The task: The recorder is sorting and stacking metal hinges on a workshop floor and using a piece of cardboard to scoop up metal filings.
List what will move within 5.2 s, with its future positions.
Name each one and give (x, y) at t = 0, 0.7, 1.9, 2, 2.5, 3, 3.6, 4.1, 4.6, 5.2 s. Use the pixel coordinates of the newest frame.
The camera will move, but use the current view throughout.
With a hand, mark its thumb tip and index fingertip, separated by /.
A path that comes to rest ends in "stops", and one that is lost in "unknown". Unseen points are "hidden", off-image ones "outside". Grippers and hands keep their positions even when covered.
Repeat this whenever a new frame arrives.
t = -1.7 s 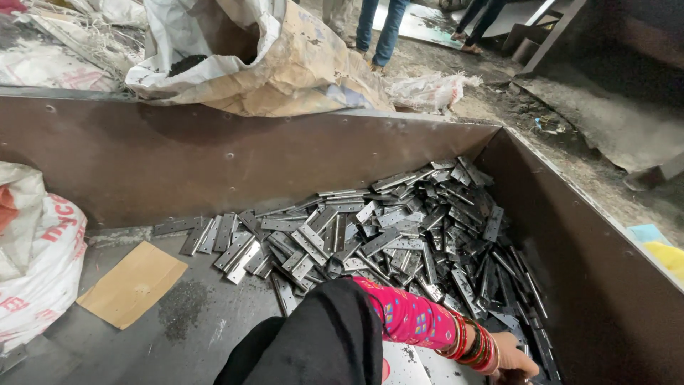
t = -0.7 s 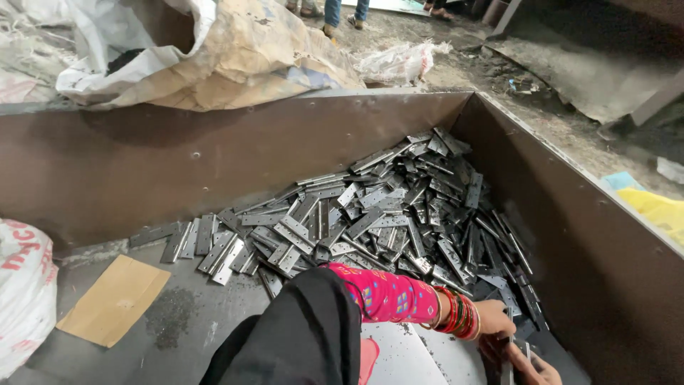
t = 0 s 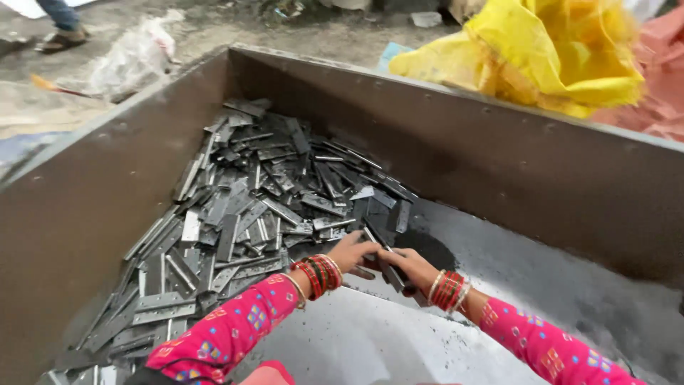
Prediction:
first bundle of steel hinges: (385, 260) (385, 238) (378, 232) (387, 231) (373, 298) (355, 322) (344, 334) (340, 308) (356, 164) (349, 173)
left hand: (377, 246)/(378, 241) (384, 226)/(375, 242) (391, 237)/(380, 243) (394, 237)/(389, 238) (356, 316)/(346, 304) (317, 371)/(312, 358) (274, 272)/(279, 262) (332, 247)/(319, 247) (342, 228)/(328, 227) (345, 197)/(318, 198)
right hand: (380, 252)/(381, 268) (387, 246)/(389, 245) (381, 265)/(376, 259) (386, 263)/(380, 254) (368, 304)/(372, 300) (360, 334)/(371, 330) (356, 343)/(357, 334) (341, 317)/(350, 310) (354, 170)/(364, 174) (346, 180)/(357, 176)

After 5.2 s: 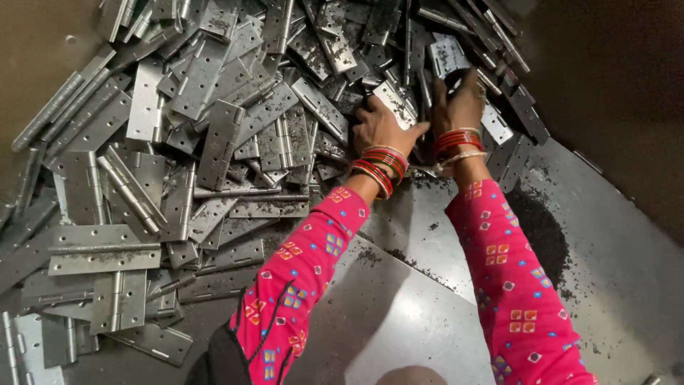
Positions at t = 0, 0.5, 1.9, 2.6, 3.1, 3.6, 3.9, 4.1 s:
first bundle of steel hinges: (449, 64) (430, 115) (408, 247) (427, 303) (388, 324) outside (341, 341) (352, 331)
left hand: (429, 125)/(375, 106) (410, 176)/(367, 141) (413, 269)/(367, 215) (404, 327)/(399, 267) (393, 357)/(389, 312) outside/(411, 371) outside/(348, 332) (339, 354)/(343, 329)
right hand: (439, 80)/(461, 74) (427, 129)/(446, 124) (430, 236)/(439, 213) (450, 311)/(457, 278) (426, 353)/(406, 305) outside/(409, 369) outside/(368, 330) (344, 346)/(375, 313)

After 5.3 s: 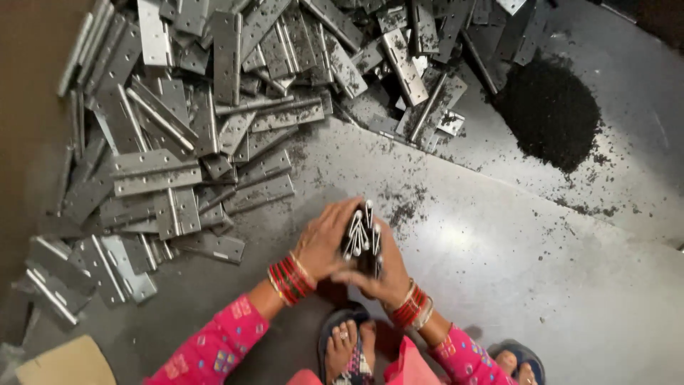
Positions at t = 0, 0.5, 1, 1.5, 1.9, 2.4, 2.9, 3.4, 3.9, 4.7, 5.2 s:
first bundle of steel hinges: (361, 235) (368, 261) (372, 201) (379, 216) (376, 248) (388, 190) (533, 257) hidden hidden hidden hidden
steel hinge growing into a second stack: (404, 66) (404, 66) (404, 66) (404, 66) (404, 66) (404, 66) (404, 66) (404, 66) (404, 66) (405, 41) (399, 141)
left hand: (366, 255)/(357, 192) (376, 252)/(366, 212) (374, 227)/(355, 196) (371, 228)/(367, 194) (383, 231)/(366, 190) (384, 213)/(360, 184) (413, 250)/(415, 216) (428, 261)/(441, 238) (432, 149)/(450, 133) (457, 83)/(457, 73) (419, 162)/(429, 166)
right hand: (337, 279)/(365, 213) (336, 284)/(391, 229) (344, 220)/(365, 197) (354, 227)/(373, 202) (348, 265)/(376, 207) (378, 203)/(380, 187) (564, 259)/(541, 237) outside (563, 264)/(560, 256) (479, 240)/(474, 233) (465, 228)/(460, 221)

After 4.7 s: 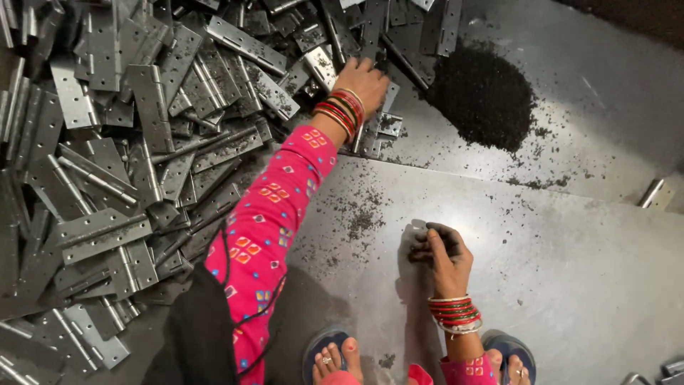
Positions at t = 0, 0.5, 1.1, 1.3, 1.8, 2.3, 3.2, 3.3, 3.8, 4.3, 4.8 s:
steel hinge growing into a second stack: (324, 67) (326, 161) (406, 230) (410, 243) (399, 249) (393, 256) (397, 263) (395, 263) (386, 255) (387, 260) (387, 260)
open steel hinge: (364, 112) (364, 112) (364, 112) (342, 114) (344, 121) (261, 152) hidden hidden hidden hidden hidden
folded steel hinge: hidden (342, 149) (342, 149) (342, 149) (342, 149) (342, 149) (350, 150) (338, 138) (301, 187) hidden hidden
shiny steel hinge: hidden (364, 122) (364, 122) (364, 122) (364, 122) (364, 122) (364, 122) (364, 122) (364, 122) (376, 112) (378, 104)
left hand: (380, 94)/(378, 85) (346, 177)/(356, 178) (362, 231)/(382, 221) (344, 142)/(324, 105) (331, 118)/(328, 114) (250, 142)/(257, 143) (349, 147)/(344, 144) (339, 140)/(333, 135) (308, 172)/(305, 166) (362, 116)/(366, 99) (365, 104)/(370, 91)
right hand: (433, 233)/(429, 227) (415, 225)/(411, 219) (428, 207)/(431, 197) (420, 221)/(427, 210) (408, 227)/(410, 220) (403, 231)/(404, 225) (403, 239)/(399, 236) (403, 239)/(400, 236) (399, 226)/(391, 226) (386, 238)/(385, 230) (385, 239)/(384, 231)

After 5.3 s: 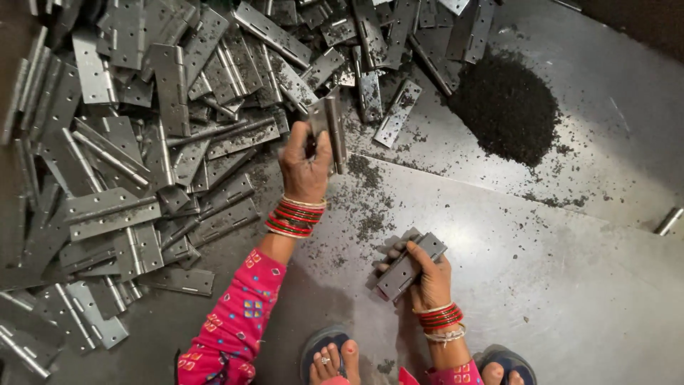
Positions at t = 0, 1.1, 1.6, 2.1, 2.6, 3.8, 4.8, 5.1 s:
steel hinge: (370, 96) (372, 81) (376, 107) (275, 172) (265, 172) hidden hidden hidden
steel hinge: (398, 112) (398, 112) (398, 112) (398, 112) (398, 112) (383, 87) (337, 97) (372, 192)
left hand: (329, 134)/(322, 130) (375, 111)/(376, 102) (385, 125)/(381, 98) (277, 161)/(274, 155) (292, 171)/(280, 143) (401, 117)/(391, 94) (336, 97)/(333, 87) (384, 187)/(386, 177)
right hand: (412, 245)/(410, 238) (412, 246)/(401, 240) (411, 248)/(399, 243) (407, 252)/(396, 244) (407, 247)/(398, 240) (411, 247)/(396, 240) (415, 245)/(397, 241) (441, 245)/(409, 232)

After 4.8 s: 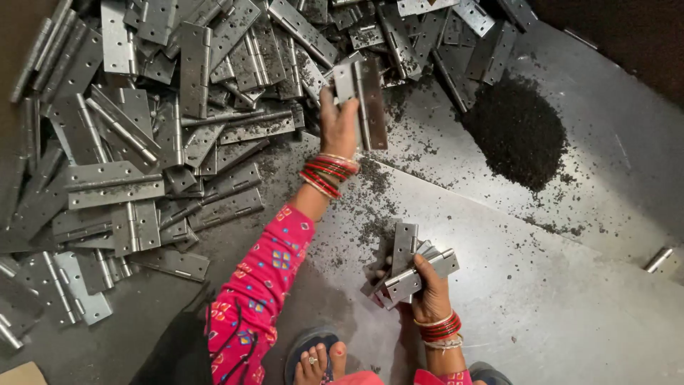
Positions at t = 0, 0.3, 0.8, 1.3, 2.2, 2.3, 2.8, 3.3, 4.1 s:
steel hinge growing into a second stack: (413, 271) (413, 266) (410, 267) (408, 268) (413, 280) (422, 281) (468, 338) (655, 335) hidden
steel hinge: (363, 102) (390, 199) hidden hidden hidden hidden hidden hidden hidden
dark steel hinge: (451, 81) (451, 81) (467, 96) (471, 95) (431, 243) hidden hidden hidden hidden
salmon-pink woven sack: hidden hidden hidden (663, 245) (663, 245) (663, 245) outside outside outside
left hand: (356, 102)/(353, 91) (395, 195)/(397, 186) (465, 93)/(471, 85) (459, 88)/(473, 79) (422, 239)/(415, 204) (422, 263)/(427, 236) (636, 330)/outside outside (672, 181)/outside
right hand: (418, 256)/(400, 251) (444, 259)/(411, 243) (419, 257)/(399, 248) (416, 259)/(400, 247) (443, 266)/(422, 248) (428, 268)/(412, 248) (495, 335)/(468, 308) outside outside

